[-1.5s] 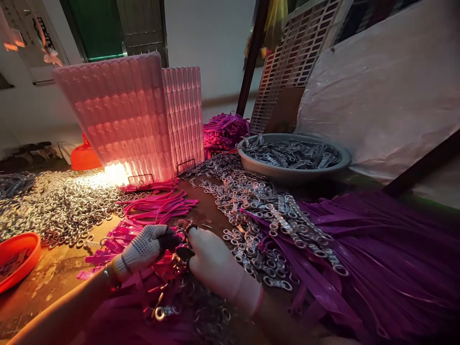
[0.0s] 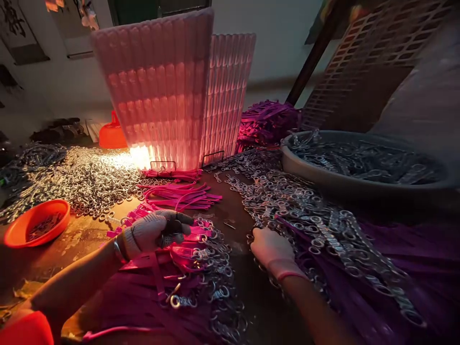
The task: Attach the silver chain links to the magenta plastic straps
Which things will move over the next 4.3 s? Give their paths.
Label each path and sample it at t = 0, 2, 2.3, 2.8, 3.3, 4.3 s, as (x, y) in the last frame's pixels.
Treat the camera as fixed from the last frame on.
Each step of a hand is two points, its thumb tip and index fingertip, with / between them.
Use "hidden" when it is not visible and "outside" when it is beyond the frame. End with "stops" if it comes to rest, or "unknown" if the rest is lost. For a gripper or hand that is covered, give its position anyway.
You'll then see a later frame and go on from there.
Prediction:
magenta plastic strap: hidden (198, 186) (197, 196) (183, 238) (180, 242) (173, 227)
silver chain link: hidden (230, 218) (227, 218) (216, 224) (213, 229) (199, 239)
left hand: (180, 224)/(190, 221) (219, 181)/(217, 184) (215, 195)/(223, 198) (214, 235)/(212, 239) (193, 241)/(202, 242) (174, 222)/(174, 224)
right hand: (260, 240)/(255, 240) (244, 237)/(236, 233) (242, 235)/(230, 228) (229, 239)/(224, 241) (225, 246)/(213, 240) (205, 240)/(204, 236)

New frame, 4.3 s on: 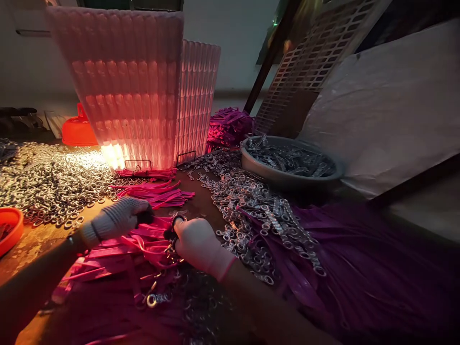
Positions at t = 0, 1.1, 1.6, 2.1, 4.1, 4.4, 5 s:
silver chain link: hidden (206, 220) (180, 211) (193, 209) (193, 212) (195, 213) (191, 205)
left hand: (150, 223)/(150, 224) (159, 206)/(170, 211) unknown
right hand: (180, 237)/(179, 234) (217, 226)/(209, 223) (192, 218)/(181, 207) (197, 214)/(187, 199) (187, 218)/(185, 213) (200, 206)/(201, 211) (195, 214)/(182, 202)

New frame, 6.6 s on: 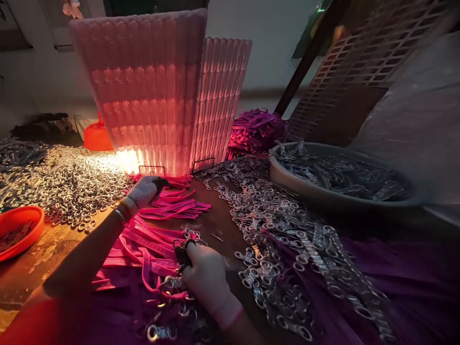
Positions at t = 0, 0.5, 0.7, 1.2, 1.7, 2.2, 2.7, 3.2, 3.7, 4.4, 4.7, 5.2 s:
silver chain link: (180, 246) (189, 237) (192, 230) (174, 242) (177, 241) (175, 249) (174, 258) hidden hidden hidden hidden hidden
magenta plastic strap: hidden (183, 205) (175, 205) (146, 264) (147, 264) (146, 274) (146, 275) (156, 242) hidden hidden hidden hidden
silver chain link: hidden hidden hidden hidden hidden hidden hidden hidden (244, 244) (180, 256) (181, 256) (205, 233)
left hand: (164, 185)/(168, 189) (200, 196)/(197, 196) (190, 201)/(190, 205) (173, 243)/(163, 256) (167, 252)/(169, 260) (160, 262)/(166, 269) (161, 262)/(163, 269) (150, 223)/(152, 222) (157, 208)/(175, 226) unknown
right hand: (187, 256)/(187, 261) (189, 253)/(185, 249) (202, 245)/(193, 239) (181, 255)/(178, 255) (192, 262)/(179, 246) (189, 266)/(179, 257) (180, 267)/(180, 261) (237, 259)/(230, 257) (249, 255)/(240, 254) (184, 273)/(164, 246) (193, 271)/(184, 269) (210, 249)/(205, 251)

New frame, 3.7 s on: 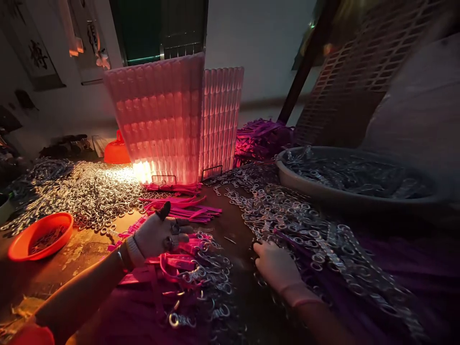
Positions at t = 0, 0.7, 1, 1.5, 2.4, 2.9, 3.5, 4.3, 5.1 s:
silver chain link: (257, 244) (195, 245) (196, 247) (217, 230) (211, 233) (206, 240) (205, 249) hidden hidden
magenta plastic strap: hidden hidden hidden (190, 226) (181, 243) (174, 254) (175, 260) (175, 241) hidden
silver chain link: hidden hidden hidden hidden hidden hidden hidden (255, 242) (221, 240)
right hand: (263, 254)/(254, 254) (200, 259)/(181, 236) (207, 260)/(199, 259) (222, 244)/(218, 246) (224, 250)/(216, 246) (216, 253)/(210, 248) (207, 264)/(206, 258) (255, 253)/(251, 249) (225, 255)/(210, 233)

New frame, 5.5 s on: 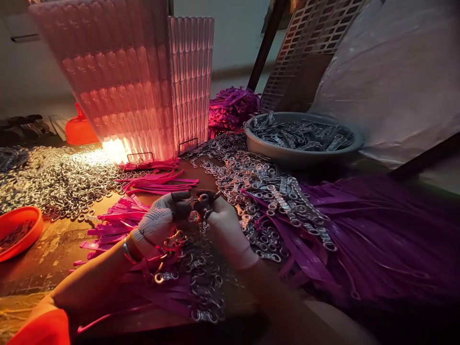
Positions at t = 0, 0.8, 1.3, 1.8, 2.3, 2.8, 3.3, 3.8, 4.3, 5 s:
silver chain link: (195, 207) (178, 222) (186, 209) (196, 205) (189, 208) (180, 217) (177, 225) (181, 225) hidden hidden
magenta plastic strap: hidden hidden hidden hidden (166, 213) (156, 239) (152, 241) (157, 210) (160, 213) hidden
silver chain link: hidden hidden hidden hidden hidden hidden hidden hidden (218, 222) (189, 203)
left hand: (192, 206)/(192, 194) (183, 225)/(187, 214) (188, 196)/(191, 195) unknown
right hand: (197, 203)/(195, 197) (188, 236)/(185, 234) (193, 226)/(187, 228) (202, 228)/(195, 223) (200, 222)/(193, 221) (190, 228)/(185, 228) (187, 236)/(183, 231) (187, 226)/(187, 222) (231, 219)/(225, 222) (202, 218)/(187, 201)

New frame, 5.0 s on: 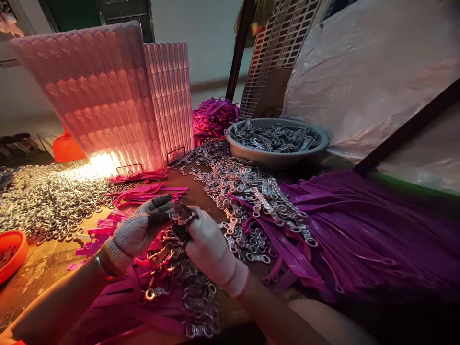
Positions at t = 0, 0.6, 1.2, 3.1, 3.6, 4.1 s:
silver chain link: (175, 215) (176, 219) (169, 235) (213, 194) (202, 200) (192, 205)
magenta plastic strap: hidden hidden hidden (156, 196) (168, 203) (160, 220)
left hand: (172, 214)/(172, 198) (172, 217)/(173, 210) (175, 236)/(179, 226) (153, 200)/(157, 193) (194, 203)/(195, 201) (191, 200)/(180, 214)
right hand: (188, 228)/(173, 213) (194, 226)/(182, 218) (182, 247)/(181, 248) (215, 198)/(209, 204) (208, 207)/(198, 203) (203, 218)/(196, 213)

